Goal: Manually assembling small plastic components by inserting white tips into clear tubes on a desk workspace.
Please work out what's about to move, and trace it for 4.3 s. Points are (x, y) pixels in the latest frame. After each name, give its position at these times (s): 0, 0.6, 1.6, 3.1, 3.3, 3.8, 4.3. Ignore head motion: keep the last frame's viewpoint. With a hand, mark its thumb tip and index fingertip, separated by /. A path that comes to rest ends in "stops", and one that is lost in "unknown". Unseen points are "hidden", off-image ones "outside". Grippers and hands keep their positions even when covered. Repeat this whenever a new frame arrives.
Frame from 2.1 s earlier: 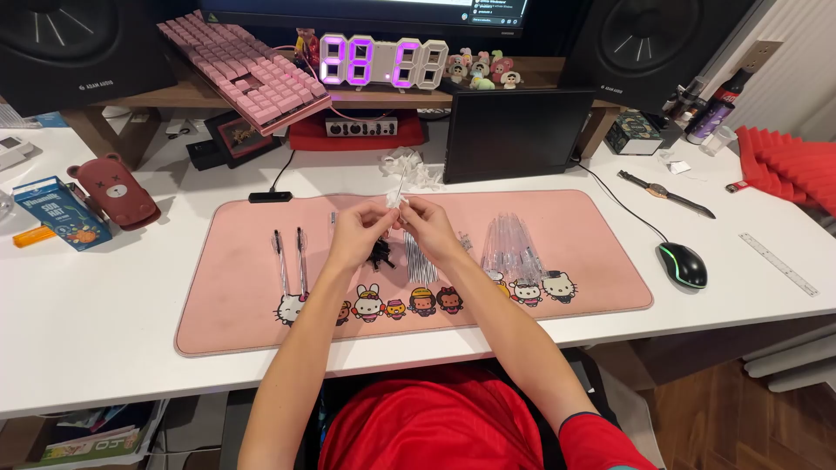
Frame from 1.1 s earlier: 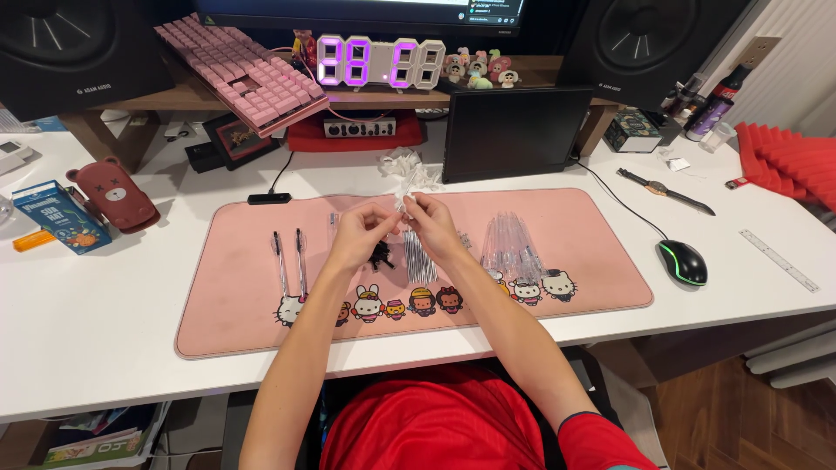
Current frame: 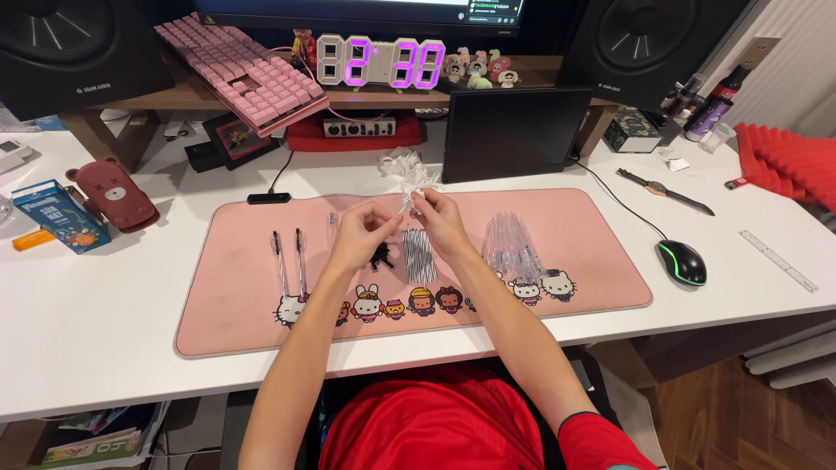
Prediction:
small white tissue piece: (410, 198) (404, 199) (402, 200) (412, 196) (417, 193) (416, 192) (434, 182)
right hand: (412, 195)/(409, 197) (405, 200)/(400, 201) (404, 201)/(400, 204) (413, 194)/(408, 196) (418, 191)/(413, 193) (416, 192)/(411, 192) (433, 182)/(428, 180)

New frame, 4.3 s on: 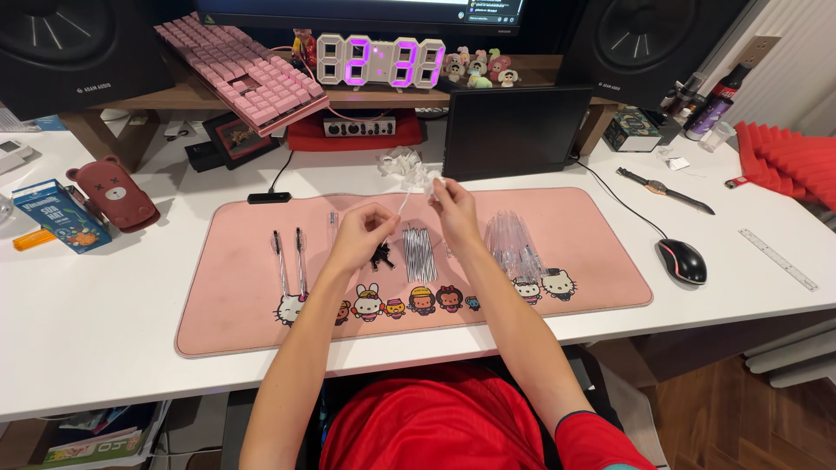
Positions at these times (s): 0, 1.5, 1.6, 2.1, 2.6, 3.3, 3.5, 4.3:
thin white pen refill: (402, 205) (418, 209) (418, 209) (428, 199) (428, 198) (421, 201) (411, 205) hidden
clear plastic pen barrel: (332, 226) (332, 221) (332, 221) (382, 231) stops
left hand: (398, 222)/(397, 220) (337, 229)/(321, 227) (332, 228)/(322, 226) (382, 220)/(390, 224) (394, 225)/(400, 234) (398, 223)/(400, 239) (395, 222)/(399, 237) (389, 220)/(393, 231)
right hand: (433, 182)/(428, 180) (433, 182)/(431, 183) (433, 182)/(430, 182) (443, 178)/(447, 166) (458, 174)/(463, 165) (443, 176)/(445, 169) (426, 185)/(427, 179) (408, 194)/(405, 189)

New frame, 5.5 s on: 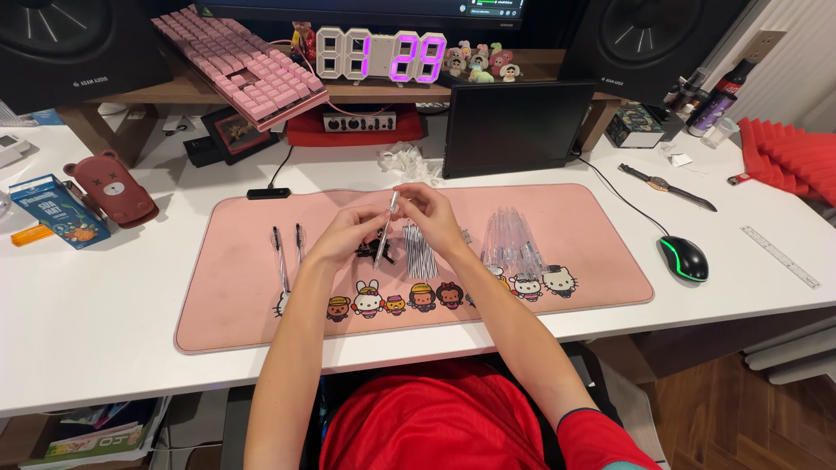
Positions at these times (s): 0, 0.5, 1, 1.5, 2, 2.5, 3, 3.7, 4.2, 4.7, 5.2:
clear plastic pen barrel: (387, 227) (354, 199) (331, 214) (330, 219) hidden hidden hidden (331, 224) stops
small white tissue piece: hidden hidden hidden hidden hidden hidden (422, 179) (407, 188) stops
black plastic pen clip piece: hidden hidden hidden hidden (354, 231) (355, 195) (359, 193) (398, 194) (400, 207) (399, 203) (394, 203)
left hand: (391, 215)/(396, 216) (358, 196)/(357, 192) (331, 223)/(326, 224) (330, 217)/(322, 217) (352, 239)/(351, 233) (348, 209)/(349, 205) (351, 205)/(350, 201) (391, 211)/(389, 203) (399, 220)/(397, 211) (394, 214)/(394, 218) (384, 206)/(389, 212)
right hand: (396, 201)/(392, 185) (406, 191)/(402, 177) (419, 185)/(415, 181) (407, 194)/(405, 190) (410, 192)/(408, 189) (443, 175)/(443, 168) (422, 196)/(420, 188) (409, 194)/(410, 180) (404, 200)/(400, 196) stops

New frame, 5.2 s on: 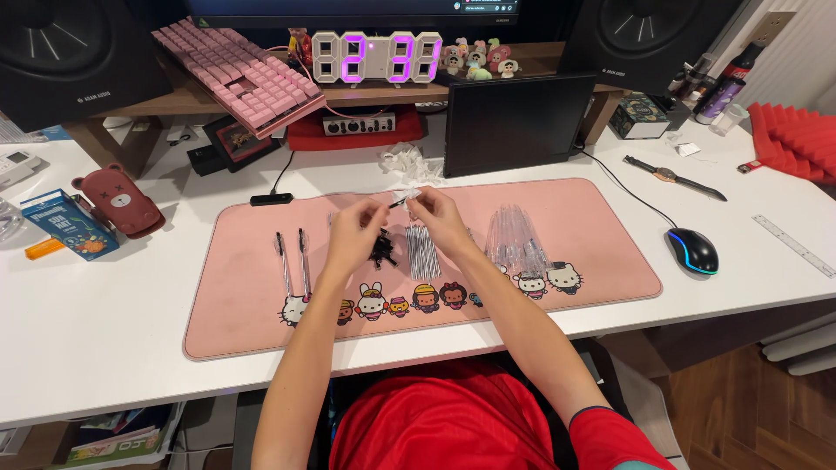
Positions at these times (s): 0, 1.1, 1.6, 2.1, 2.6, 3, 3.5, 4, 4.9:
left hand: (385, 209)/(390, 214) (387, 205)/(378, 194) (400, 213)/(392, 207) (399, 213)/(404, 222) (401, 214)/(407, 225) (402, 217)/(401, 224) (399, 212)/(404, 227) stops

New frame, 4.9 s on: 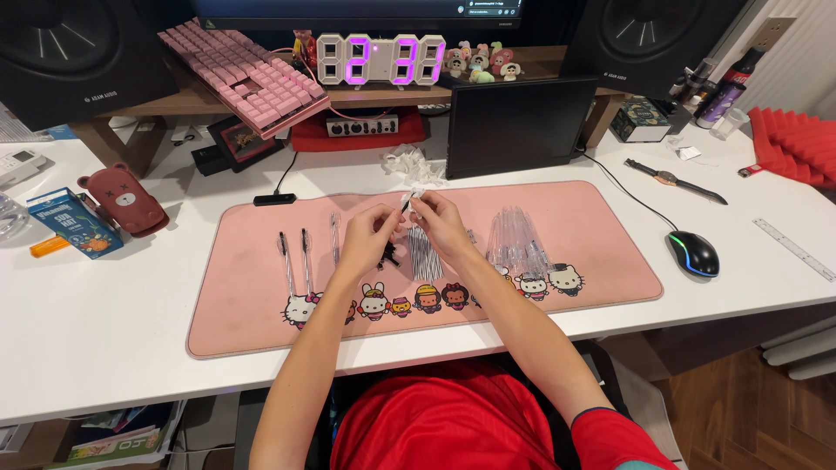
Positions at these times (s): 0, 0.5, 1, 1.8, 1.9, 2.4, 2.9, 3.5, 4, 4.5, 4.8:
small white tissue piece: (411, 198) (412, 198) (410, 199) (412, 195) (411, 197) (407, 202) (405, 200) (396, 206) (405, 203) stops
left hand: (401, 212)/(404, 224) (400, 210)/(403, 221) (403, 216)/(397, 219) (391, 210)/(393, 211) (390, 208)/(390, 208) (397, 209)/(399, 202) (391, 202)/(395, 200) (402, 208)/(401, 222) stops

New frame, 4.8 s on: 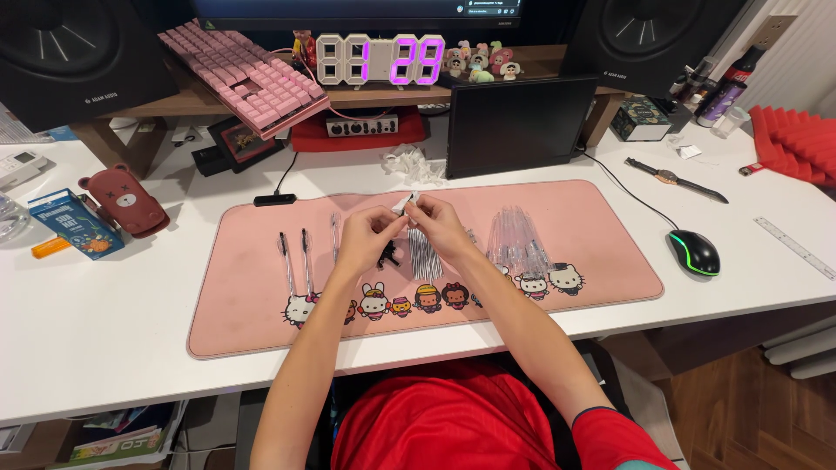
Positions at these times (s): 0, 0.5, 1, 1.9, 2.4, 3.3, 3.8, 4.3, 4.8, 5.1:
small white tissue piece: (404, 205) (419, 195) (402, 209) (408, 205) stops
black plastic pen clip piece: (410, 200) (385, 185) (407, 198) (415, 195) (413, 194) (415, 194) (415, 194) (414, 194) (414, 194) (401, 191)
left hand: (408, 222)/(405, 223) (377, 201)/(385, 206) (391, 205)/(400, 227) (396, 211)/(403, 214) (404, 215)/(401, 219) (404, 214)/(402, 217) (405, 215)/(403, 218) (402, 212)/(403, 216) (403, 214)/(403, 216) (390, 206)/(395, 210)
right hand: (403, 203)/(405, 212) (423, 192)/(421, 199) (400, 207)/(398, 206) (405, 203)/(408, 209) (406, 204)/(407, 206) (408, 203)/(409, 207) (408, 203)/(408, 210) stops

